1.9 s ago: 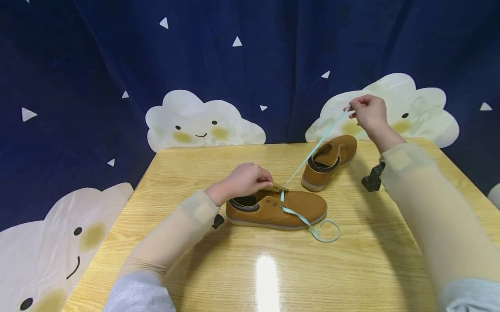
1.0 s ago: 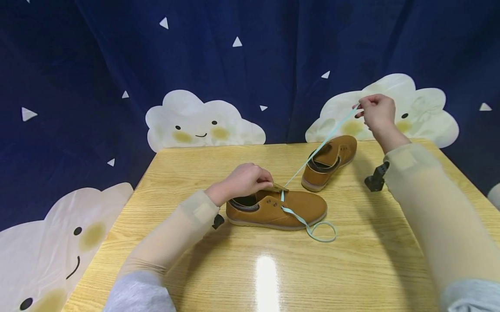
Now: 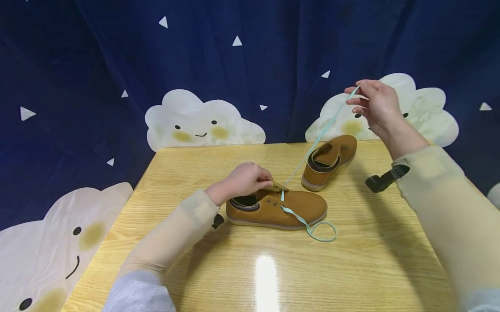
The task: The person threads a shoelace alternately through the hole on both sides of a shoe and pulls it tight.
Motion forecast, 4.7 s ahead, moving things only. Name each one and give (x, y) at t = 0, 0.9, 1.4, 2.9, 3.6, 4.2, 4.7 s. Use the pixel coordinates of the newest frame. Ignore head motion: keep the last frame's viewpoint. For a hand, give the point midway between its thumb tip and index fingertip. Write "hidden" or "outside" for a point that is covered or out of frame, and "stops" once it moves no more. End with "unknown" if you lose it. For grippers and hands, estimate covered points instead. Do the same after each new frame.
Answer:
light blue shoelace: (283, 195) (282, 195) (282, 195) (292, 188) (282, 194) stops
left hand: (275, 185) (273, 186) (268, 189) (271, 204) stops
right hand: (360, 84) (329, 114) (330, 108) (307, 179) (285, 203) (285, 209) (285, 210)

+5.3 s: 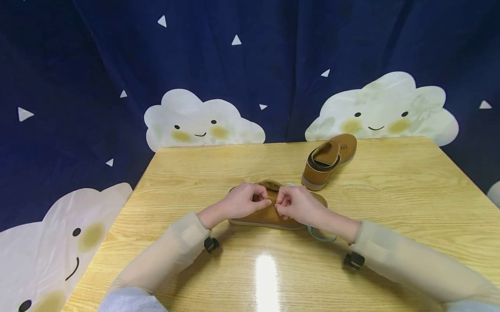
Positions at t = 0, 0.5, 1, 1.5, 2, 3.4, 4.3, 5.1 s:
light blue shoelace: (289, 185) (295, 222) (293, 223) (293, 223) (291, 222) (267, 195) (281, 196) (281, 197)
left hand: (271, 204) (271, 204) (269, 198) (275, 200) (272, 202) (233, 160) (217, 154) (212, 157)

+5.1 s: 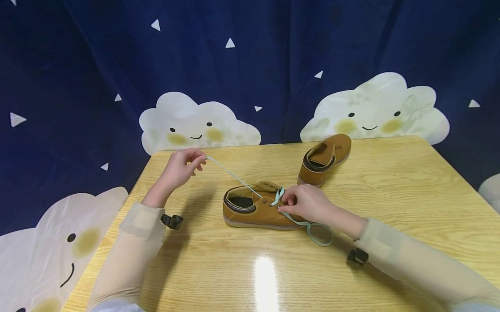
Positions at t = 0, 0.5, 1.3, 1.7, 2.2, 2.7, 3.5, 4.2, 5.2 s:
light blue shoelace: (277, 198) (277, 198) (278, 198) (278, 198) (278, 198) (278, 198) (277, 198) (278, 198) (284, 206)
left hand: (208, 159) (204, 159) (206, 163) (196, 182) (195, 203) (199, 204) (245, 170) (266, 184) (266, 184)
right hand: (284, 209) (285, 209) (285, 209) (284, 209) (284, 210) (287, 207) (293, 216) (304, 209) (343, 189)

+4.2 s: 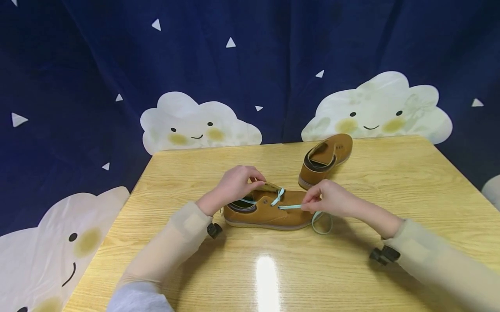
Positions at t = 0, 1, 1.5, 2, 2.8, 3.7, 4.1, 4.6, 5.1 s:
light blue shoelace: (279, 198) (285, 206) stops
right hand: (305, 209) (345, 189) (363, 173) (380, 158) (381, 142) (314, 143) (300, 155) (288, 165) (286, 174)

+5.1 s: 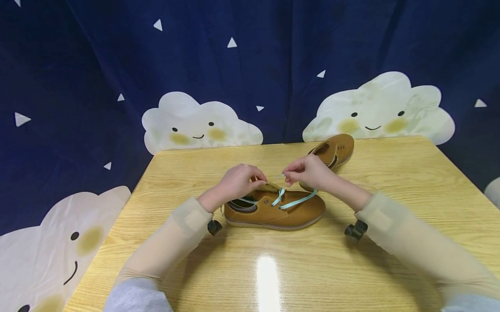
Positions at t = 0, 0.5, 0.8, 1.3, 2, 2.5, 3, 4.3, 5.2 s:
light blue shoelace: (285, 205) (285, 206) (284, 206) (284, 206) (284, 206) (284, 207) (284, 207) (281, 197) (280, 196)
right hand: (287, 174) (288, 172) (287, 172) (285, 173) (280, 182) (279, 179) (279, 179) (276, 184) (273, 180)

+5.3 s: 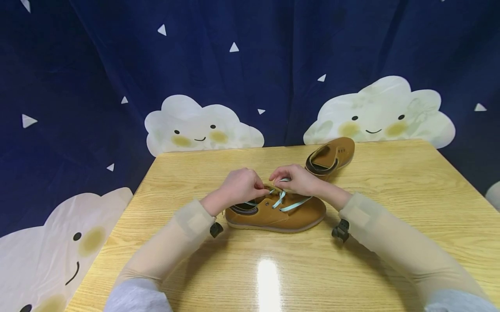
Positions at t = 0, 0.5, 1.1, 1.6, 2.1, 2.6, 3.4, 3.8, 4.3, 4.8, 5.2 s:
left hand: (266, 196) (271, 197) (261, 194) (242, 198) (215, 204) (199, 203) (191, 205) (204, 208) (259, 191) (261, 197) (265, 196)

